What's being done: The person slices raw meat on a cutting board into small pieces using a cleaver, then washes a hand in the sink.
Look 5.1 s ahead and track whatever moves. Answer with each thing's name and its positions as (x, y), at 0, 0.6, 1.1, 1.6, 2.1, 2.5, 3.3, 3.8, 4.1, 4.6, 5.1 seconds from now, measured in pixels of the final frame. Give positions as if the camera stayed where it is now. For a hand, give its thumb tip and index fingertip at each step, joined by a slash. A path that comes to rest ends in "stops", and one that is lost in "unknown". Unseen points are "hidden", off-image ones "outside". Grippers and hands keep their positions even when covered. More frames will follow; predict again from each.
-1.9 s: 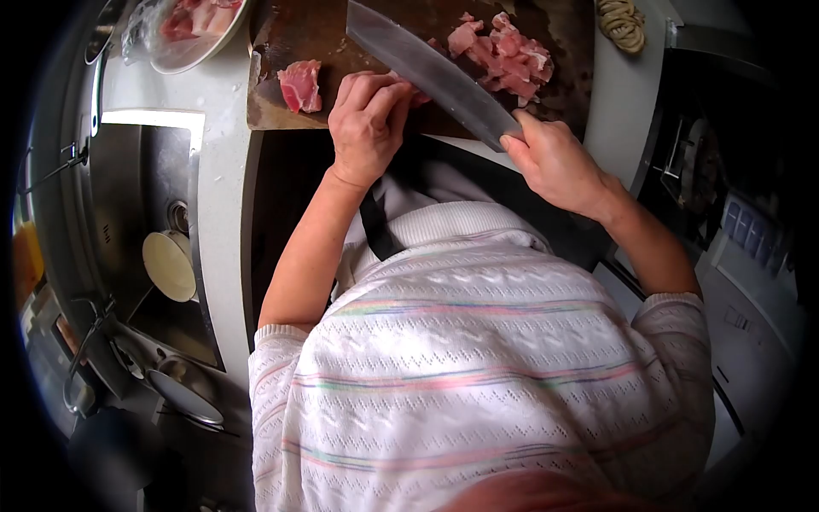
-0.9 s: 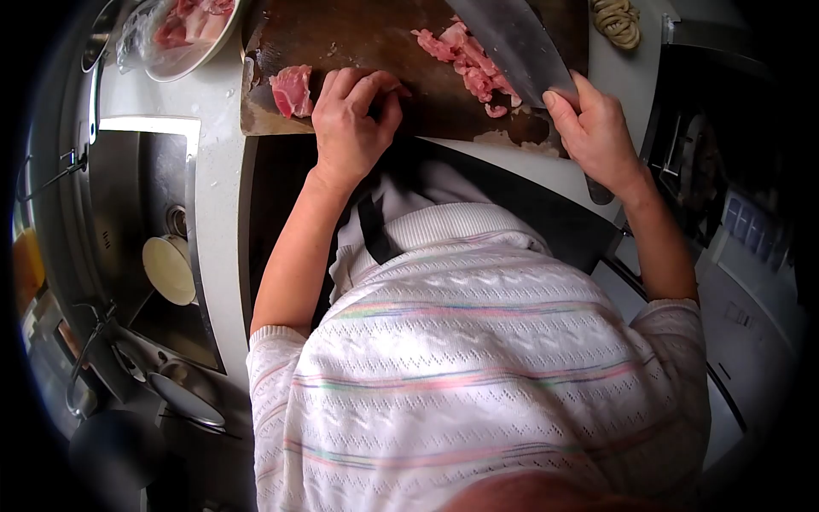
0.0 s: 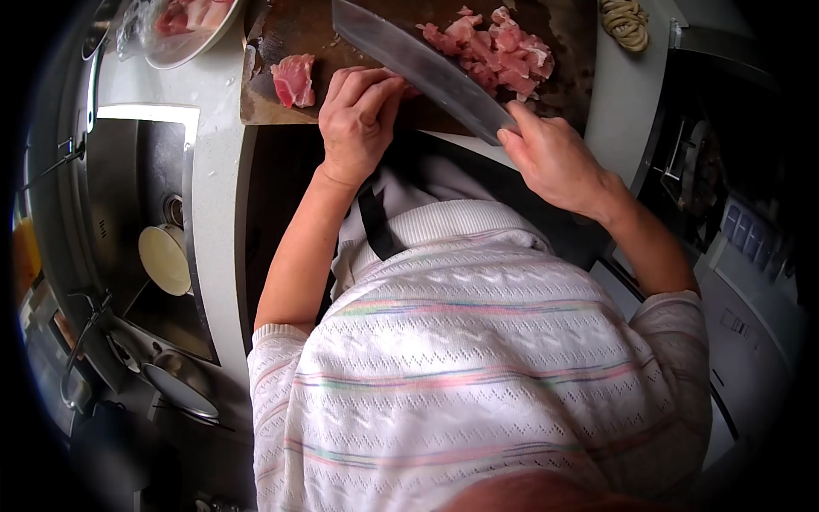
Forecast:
steel cleaver: (430, 70) (416, 67) (438, 69) (423, 75) (430, 68) (443, 90) (413, 73) (416, 76) (391, 62) (557, 51) (477, 76)
small piece of raw meat: (407, 90) (404, 89) (392, 88) (402, 93) (392, 89) (398, 92) (393, 96) (391, 96) (395, 97) (403, 78) hidden
left hand: (394, 88)/(399, 79) (393, 87)/(398, 81) (369, 95)/(373, 85) (392, 92)/(395, 83) (382, 91)/(386, 82) (386, 91)/(392, 84) (379, 98)/(388, 88) (380, 100)/(385, 89) (383, 97)/(390, 88) (387, 82)/(394, 71) (321, 72)/(309, 51)
right hand: (503, 135)/(514, 129) (487, 131)/(507, 133) (508, 132)/(524, 136) (492, 138)/(511, 139) (501, 128)/(514, 125) (512, 154)/(531, 155) (485, 133)/(507, 135) (486, 132)/(511, 134) (459, 116)/(482, 121) (577, 99)/(590, 107) (540, 149)/(554, 149)

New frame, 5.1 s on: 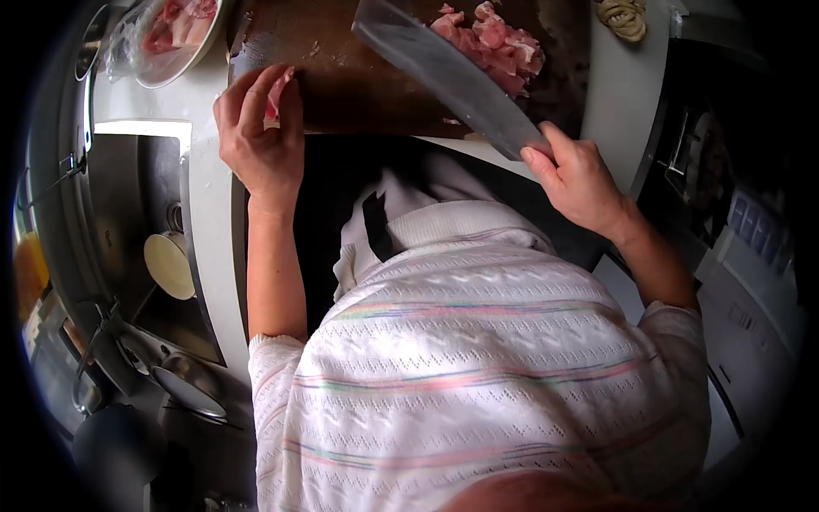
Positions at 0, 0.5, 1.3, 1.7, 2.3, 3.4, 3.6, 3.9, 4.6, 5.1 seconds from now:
steel cleaver: (458, 77) (462, 57) (438, 57) (437, 61) (435, 82) (380, 56) (428, 63) (430, 78) (429, 73) (409, 68)
chunk of raw meat: (279, 92) (279, 81) (375, 67) (393, 76) stops
left hand: (298, 85)/(284, 66) (284, 94)/(263, 67) (381, 82)/(378, 74) (398, 90)/(398, 81) (402, 86)/(403, 77) (401, 89)/(400, 82) stops
right hand: (527, 151)/(543, 150) (523, 118)/(535, 118) (506, 125)/(512, 115) (505, 123)/(513, 115) (522, 149)/(528, 139) (472, 114)/(484, 106) (506, 122)/(521, 119) (515, 138)/(530, 138) (512, 134)/(523, 127) (487, 122)/(499, 113)

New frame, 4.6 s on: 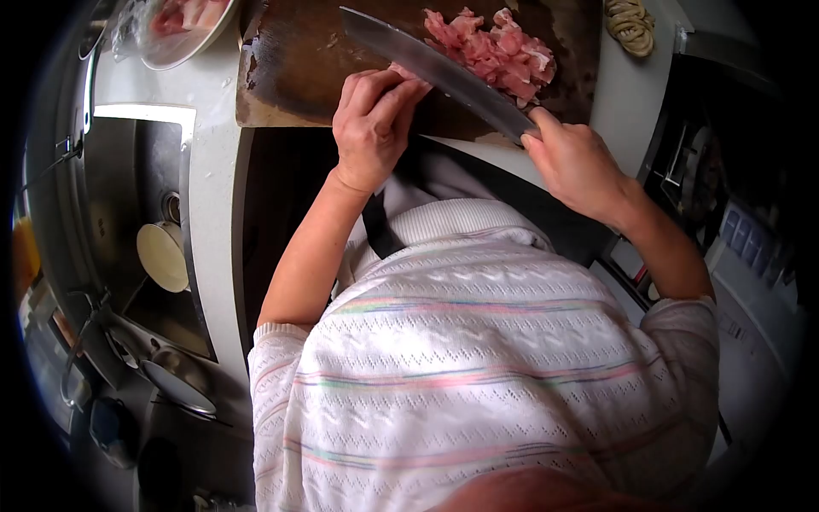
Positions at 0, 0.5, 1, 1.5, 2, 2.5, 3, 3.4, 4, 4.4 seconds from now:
steel cleaver: (448, 74) (428, 68) (447, 77) (441, 62) (385, 61) (433, 78) (423, 66) (422, 82) (431, 74) (433, 80)
left hand: (419, 89)/(421, 80) (417, 91)/(419, 82) (417, 90)/(418, 81) (416, 91)/(416, 83) (415, 90)/(413, 82) (412, 96)/(414, 87) (412, 96)/(410, 91) stops
right hand: (526, 140)/(536, 134) (502, 127)/(514, 119) (529, 140)/(544, 138) (517, 124)/(531, 118) (476, 114)/(492, 108) (520, 140)/(535, 139) (501, 122)/(515, 117) (512, 143)/(522, 137) (514, 138)/(525, 127) (519, 143)/(534, 139)

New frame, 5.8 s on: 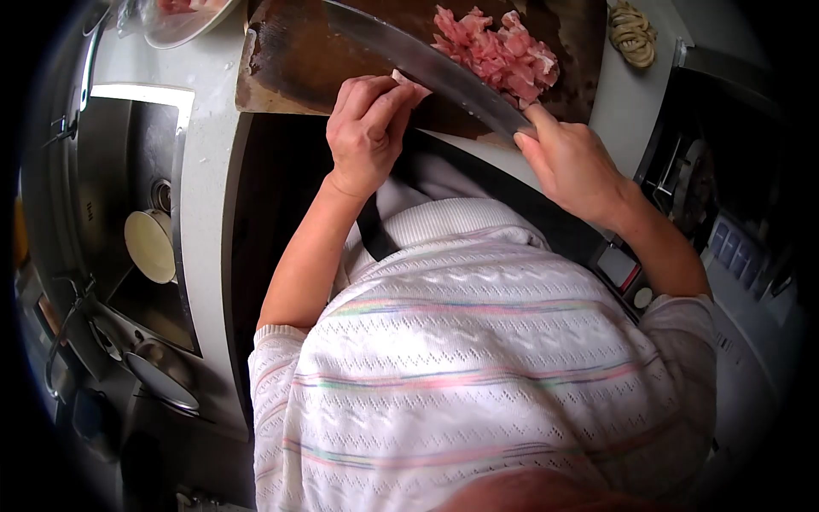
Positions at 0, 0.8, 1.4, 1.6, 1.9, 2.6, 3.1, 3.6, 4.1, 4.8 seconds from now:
steel cleaver: (438, 69) (433, 67) (394, 61) (435, 64) (431, 74) (437, 66) (410, 78) (423, 73) (396, 69) (380, 71)
chunk of raw meat: (409, 83) (409, 83) (412, 90) (408, 84) (409, 90) (405, 92) (407, 96) (399, 92) (402, 96) (406, 99)
left hand: (411, 95)/(415, 86) (413, 96)/(411, 88) (412, 98)/(410, 90) (409, 96)/(410, 88) (403, 98)/(411, 88) (398, 100)/(408, 91) (393, 99)/(399, 89) stops
right hand: (518, 140)/(533, 136) (513, 133)/(528, 130) (485, 115)/(498, 112) (513, 129)/(527, 126) (508, 140)/(520, 131) (512, 130)/(526, 126) (496, 131)/(505, 124) (507, 133)/(520, 128) (482, 119)/(496, 113) (481, 123)/(494, 119)

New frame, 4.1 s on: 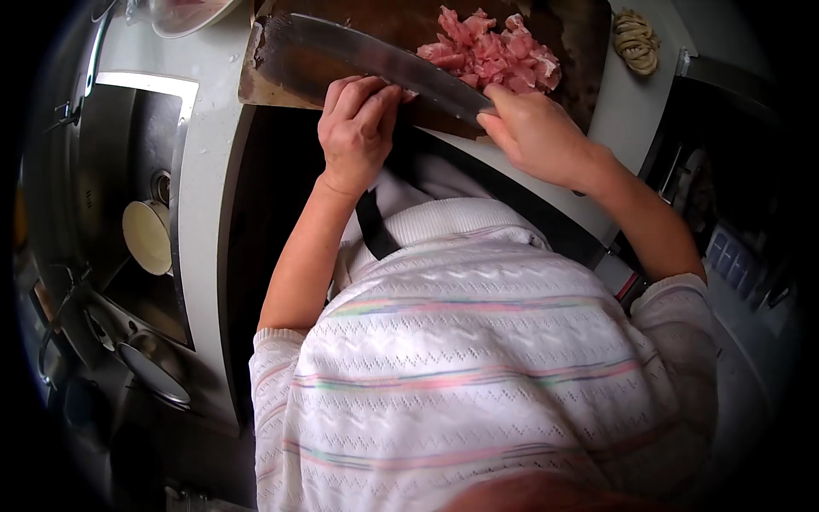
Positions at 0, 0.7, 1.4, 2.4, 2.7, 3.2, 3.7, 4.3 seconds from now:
steel cleaver: (399, 67) (383, 67) (536, 105) (569, 136) (605, 74) (601, 55) (577, 29) hidden
pile of sliced meat: (494, 54) (494, 54) (531, 48) (539, 65) (514, 56) stops
left hand: (392, 94)/(399, 86) (392, 97)/(400, 89) (411, 17)/(421, 3) (512, 30)/(521, 14) (392, 64)/(390, 37) (500, 78)/(489, 48) (265, 119)/(252, 86) (156, 239)/(154, 234)
right hand: (483, 118)/(497, 113) (482, 122)/(495, 119) (599, 150)/(612, 136) (626, 161)/(638, 157) (623, 141)/(635, 136) (616, 126)/(625, 115) (583, 108)/(592, 88) (346, 149)/(342, 129)

